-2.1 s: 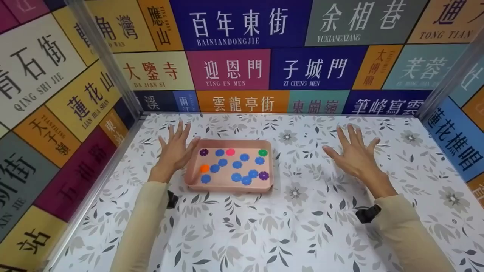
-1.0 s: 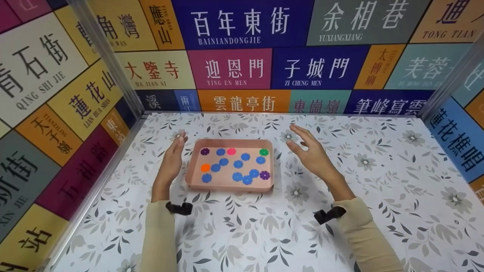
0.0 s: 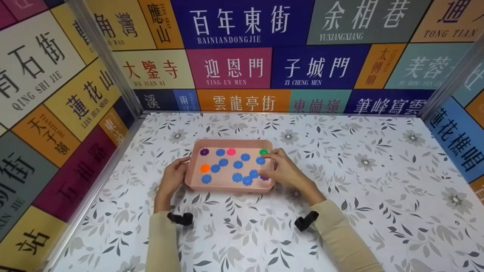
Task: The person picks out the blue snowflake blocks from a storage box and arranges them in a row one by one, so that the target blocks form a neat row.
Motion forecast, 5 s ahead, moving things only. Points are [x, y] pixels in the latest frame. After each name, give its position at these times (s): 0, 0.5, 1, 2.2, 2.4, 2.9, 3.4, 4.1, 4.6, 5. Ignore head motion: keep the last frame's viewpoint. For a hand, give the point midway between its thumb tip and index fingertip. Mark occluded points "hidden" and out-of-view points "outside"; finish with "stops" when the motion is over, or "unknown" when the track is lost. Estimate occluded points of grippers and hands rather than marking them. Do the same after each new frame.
blue snowflake block: [254, 174] [254, 174] [254, 174] [254, 174] [254, 174] [254, 174] [255, 175] [257, 173] [259, 166] [274, 151]
right hand: [264, 160] [264, 172] [269, 172] [258, 170] [258, 170] [259, 171] [260, 172] [264, 169] [263, 163] [280, 148]

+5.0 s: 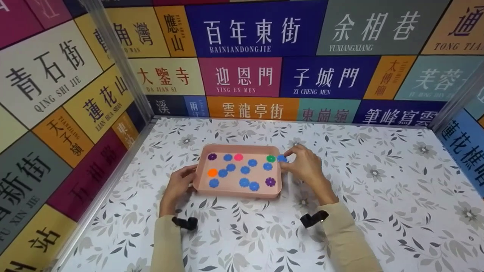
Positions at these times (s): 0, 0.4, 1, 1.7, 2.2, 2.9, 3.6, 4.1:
blue snowflake block: [282, 159] [298, 162] hidden hidden [297, 170] stops
blue snowflake block: [254, 186] [254, 186] [254, 186] [254, 186] [254, 186] [253, 185] [255, 184] [261, 171]
right hand: [288, 156] [304, 160] [298, 160] [264, 169] [256, 180] [257, 182] [259, 180] [265, 169]

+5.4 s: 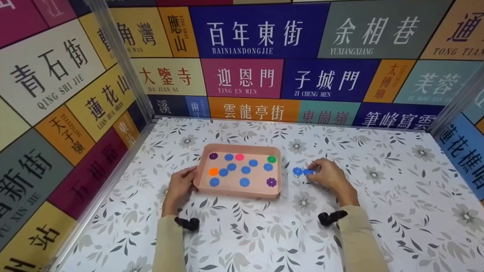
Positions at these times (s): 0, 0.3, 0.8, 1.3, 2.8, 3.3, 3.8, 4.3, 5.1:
blue snowflake block: [244, 182] [244, 182] [244, 182] [244, 182] [244, 182] [244, 182] [246, 179] [266, 166] [314, 169]
right hand: [312, 169] [308, 161] [284, 159] [259, 172] [247, 179] [247, 180] [250, 176] [270, 164] [318, 166]

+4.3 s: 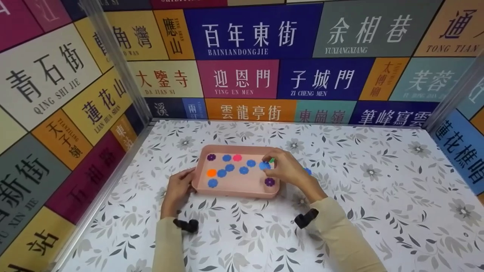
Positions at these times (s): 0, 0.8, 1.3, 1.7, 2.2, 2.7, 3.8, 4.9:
blue snowflake block: [264, 166] [312, 168] [317, 173] stops
right hand: [268, 164] [315, 165] [321, 169] [321, 169] [319, 166] [296, 157] [269, 164] [269, 165]

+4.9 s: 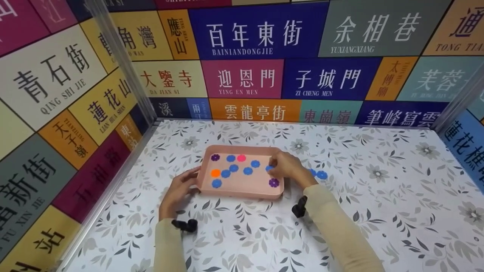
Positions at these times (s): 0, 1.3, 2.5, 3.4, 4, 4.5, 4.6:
blue snowflake block: [269, 169] [269, 169] [302, 159] [334, 175] stops
right hand: [274, 166] [274, 165] [305, 157] [338, 172] [335, 170] [303, 157] [296, 157]

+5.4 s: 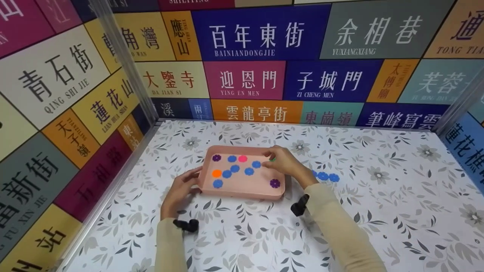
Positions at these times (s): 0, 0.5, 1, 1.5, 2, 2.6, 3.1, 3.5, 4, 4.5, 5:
blue snowflake block: [256, 165] [256, 165] [256, 165] [255, 164] [256, 165] [256, 166] [259, 163] [267, 161] [289, 162] [313, 163] [334, 172]
right hand: [266, 156] [263, 158] [260, 159] [259, 161] [260, 162] [261, 163] [262, 161] [271, 159] [293, 160] [317, 162] [339, 169]

